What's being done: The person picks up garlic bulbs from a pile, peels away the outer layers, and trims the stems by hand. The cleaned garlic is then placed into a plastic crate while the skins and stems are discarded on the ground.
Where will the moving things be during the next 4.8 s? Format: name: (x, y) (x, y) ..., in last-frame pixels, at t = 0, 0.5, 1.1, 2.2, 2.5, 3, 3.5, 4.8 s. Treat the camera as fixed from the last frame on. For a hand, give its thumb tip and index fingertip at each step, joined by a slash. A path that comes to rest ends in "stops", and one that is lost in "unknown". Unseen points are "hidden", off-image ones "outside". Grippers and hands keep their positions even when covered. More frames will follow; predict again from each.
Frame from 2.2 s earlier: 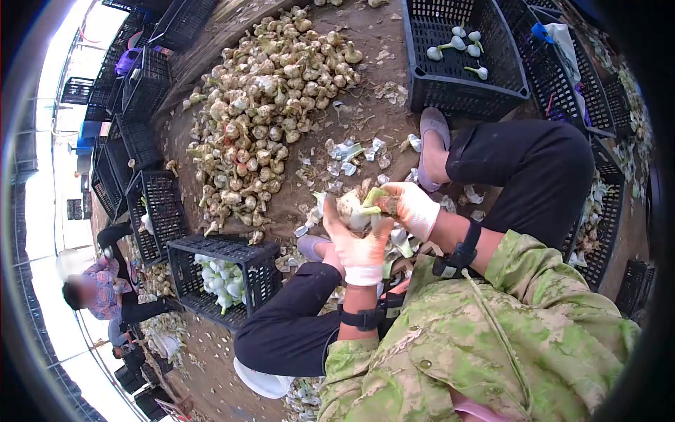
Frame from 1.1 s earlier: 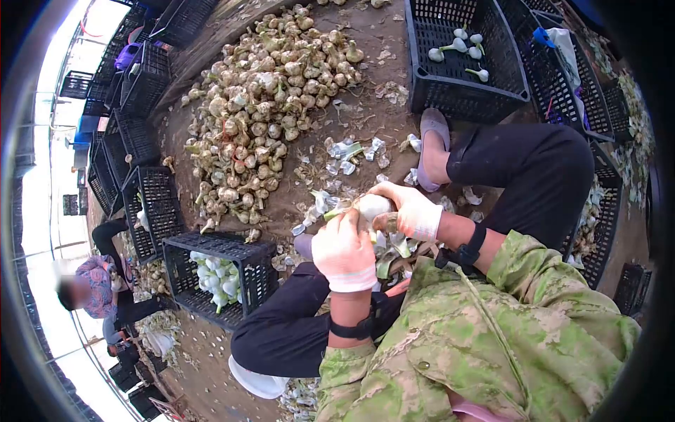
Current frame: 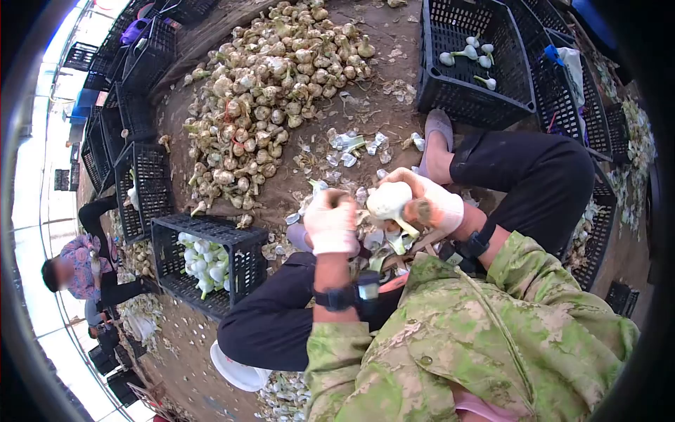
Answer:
large garlic bulb: (389, 200) (386, 200) (387, 202) (396, 214) (395, 189) (195, 255) hidden hidden
garlic bulb with long green stem: hidden hidden hidden hidden hidden hidden (224, 172) (347, 220)
left hand: (352, 199)/(350, 197) (372, 208)/(371, 198) (362, 204)/(361, 200) (355, 203)/(347, 196) (361, 229)/(348, 209) (207, 251)/(215, 217) (226, 169)/(218, 177) (318, 208)/(341, 201)
right hand: (400, 211)/(383, 184) (388, 215)/(379, 190) (392, 176)/(369, 184) (406, 169)/(376, 196) (408, 156)/(378, 173) (351, 182)/(340, 173) (367, 186)/(364, 183) (360, 211)/(359, 203)

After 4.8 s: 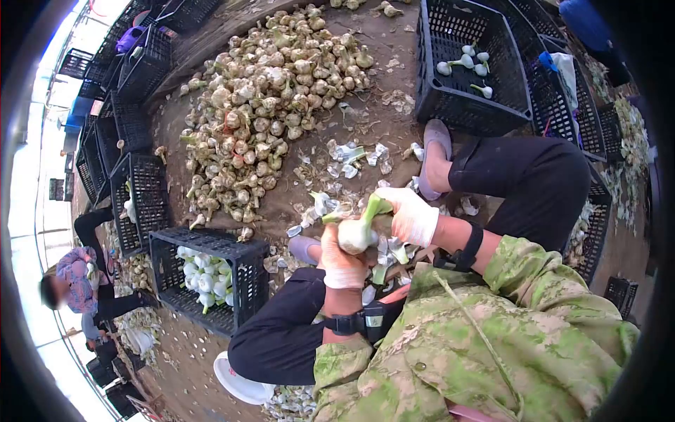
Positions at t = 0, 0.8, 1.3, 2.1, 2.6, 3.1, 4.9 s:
garlic bulb with long green stem: (356, 233) (341, 237) (372, 230) (375, 236) (374, 233) (388, 221) hidden
left hand: (327, 222)/(349, 214) (343, 230)/(332, 216) (400, 263)/(356, 215) (353, 229)/(348, 225) (294, 240)/(288, 238) (273, 233)/(275, 227) (363, 217)/(353, 194)
right hand: (369, 224)/(368, 216) (388, 197)/(384, 166) (380, 242)/(364, 227) (396, 250)/(368, 225) (384, 232)/(376, 235) (395, 228)/(375, 225) (364, 189)/(363, 191)

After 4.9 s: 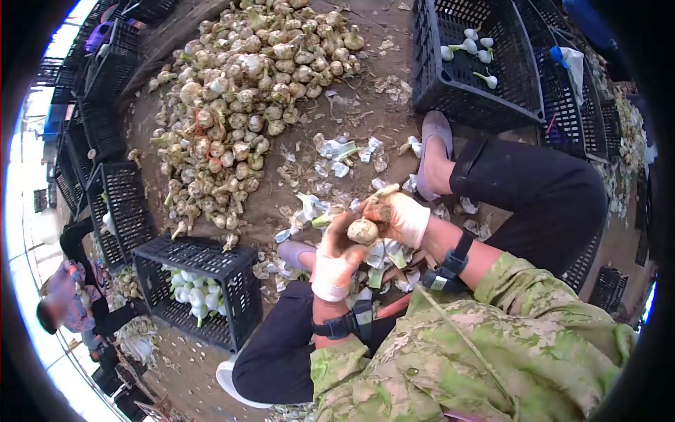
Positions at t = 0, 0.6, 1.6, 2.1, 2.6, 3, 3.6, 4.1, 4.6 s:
small garlic bulb: (363, 230) (391, 196) (336, 253) (372, 181) (342, 238) (368, 232) (378, 236) (506, 61) (482, 50)
left hand: (366, 246)/(351, 215) (378, 266)/(368, 240) (326, 296)/(325, 258) (370, 265)/(351, 244) (329, 264)/(333, 249) (368, 283)/(341, 246) (335, 258)/(330, 250) (308, 235)/(295, 235) (242, 220)/(225, 219)
right hand: (364, 209)/(362, 210) (385, 214)/(368, 222) (378, 271)/(366, 260) (393, 220)/(370, 223) (382, 225)/(378, 219) (380, 282)/(361, 250) (399, 280)/(376, 250) (416, 195)/(384, 180) (365, 218)/(358, 212)

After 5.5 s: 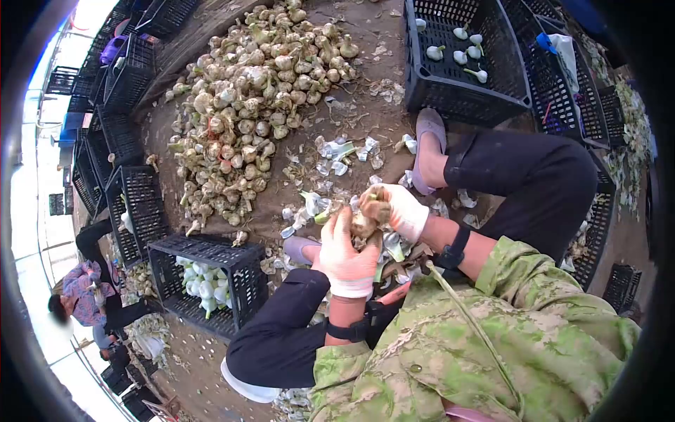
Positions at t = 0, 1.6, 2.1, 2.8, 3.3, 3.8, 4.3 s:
small garlic bulb: (363, 223) (360, 219) (367, 206) (393, 213) (419, 163) (444, 108) (465, 55)
small garlic bulb: hidden hidden hidden hidden hidden (240, 209) (350, 203)
left hand: (373, 232)/(347, 208) (319, 242)/(326, 231) (355, 232)/(345, 217) (283, 227)/(278, 218) (258, 213)/(256, 219) (246, 206)/(240, 206) (354, 211)/(335, 192)
right hand: (364, 212)/(359, 208) (373, 186)/(369, 187) (370, 229)/(359, 206) (385, 184)/(361, 208) (357, 195)/(348, 202) (358, 194)/(356, 199) (356, 202)/(350, 188)

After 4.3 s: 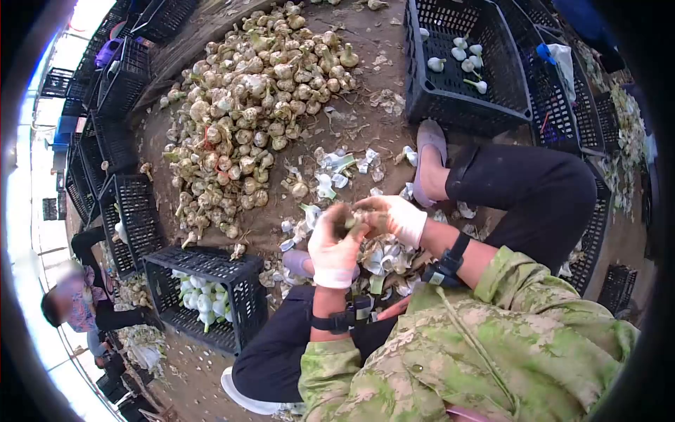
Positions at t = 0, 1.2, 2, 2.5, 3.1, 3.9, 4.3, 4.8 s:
small garlic bulb: (356, 222) (369, 252) (375, 242) (384, 235) hidden hidden hidden hidden
garlic bulb with short stem: (299, 189) (299, 189) (299, 189) (299, 189) (289, 186) (373, 227) (360, 254) (357, 249)
left hand: (361, 230)/(342, 210) (371, 247)/(353, 228) (367, 256)/(360, 247) (328, 248)/(325, 240) (302, 184)/(284, 188) (370, 258)/(359, 241) (365, 268)/(351, 248) (353, 256)/(342, 232)
right hand: (363, 220)/(355, 204) (378, 248)/(377, 241) (379, 256)/(364, 233) (401, 235)/(371, 217) (381, 195)/(370, 203) (373, 221)/(371, 223) (376, 253)/(365, 245) (387, 239)/(385, 236)

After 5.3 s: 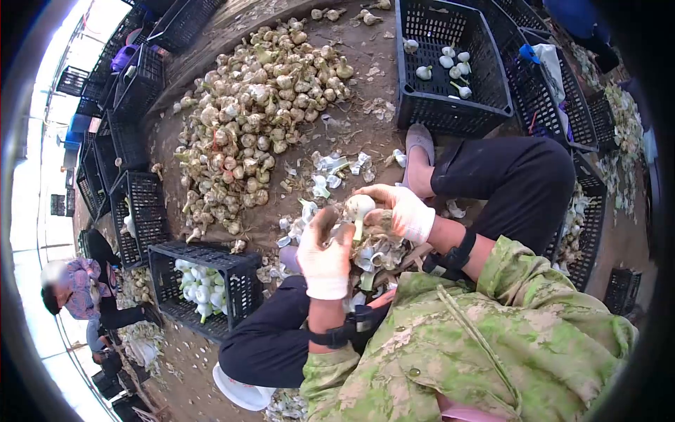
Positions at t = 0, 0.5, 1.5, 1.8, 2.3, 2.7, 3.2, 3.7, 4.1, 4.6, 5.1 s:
garlic bulb with short stem: (360, 208) (367, 224) (457, 65) (419, 57) stops
garlic bulb with green stem: hidden hidden hidden (249, 191) (298, 189) (349, 224) (356, 227) (353, 232) (351, 225) (359, 217) (365, 224)
left hand: (346, 227)/(328, 208) (353, 233)/(349, 227) (304, 221)/(297, 217) (259, 191)/(241, 192) (299, 187)/(291, 181) (367, 232)/(333, 208) (371, 239)/(342, 219) (349, 232)/(349, 215) (341, 218)/(336, 208) (347, 232)/(335, 213) (335, 225)/(334, 222)
right hand: (363, 221)/(353, 198) (368, 236)/(358, 215) (410, 135)/(389, 140) (352, 209)/(351, 211) (347, 204)/(344, 190) (354, 210)/(353, 206) (363, 225)/(356, 219) (374, 229)/(366, 220) (365, 224)/(361, 221) (364, 224)/(355, 207) (376, 224)/(362, 212)

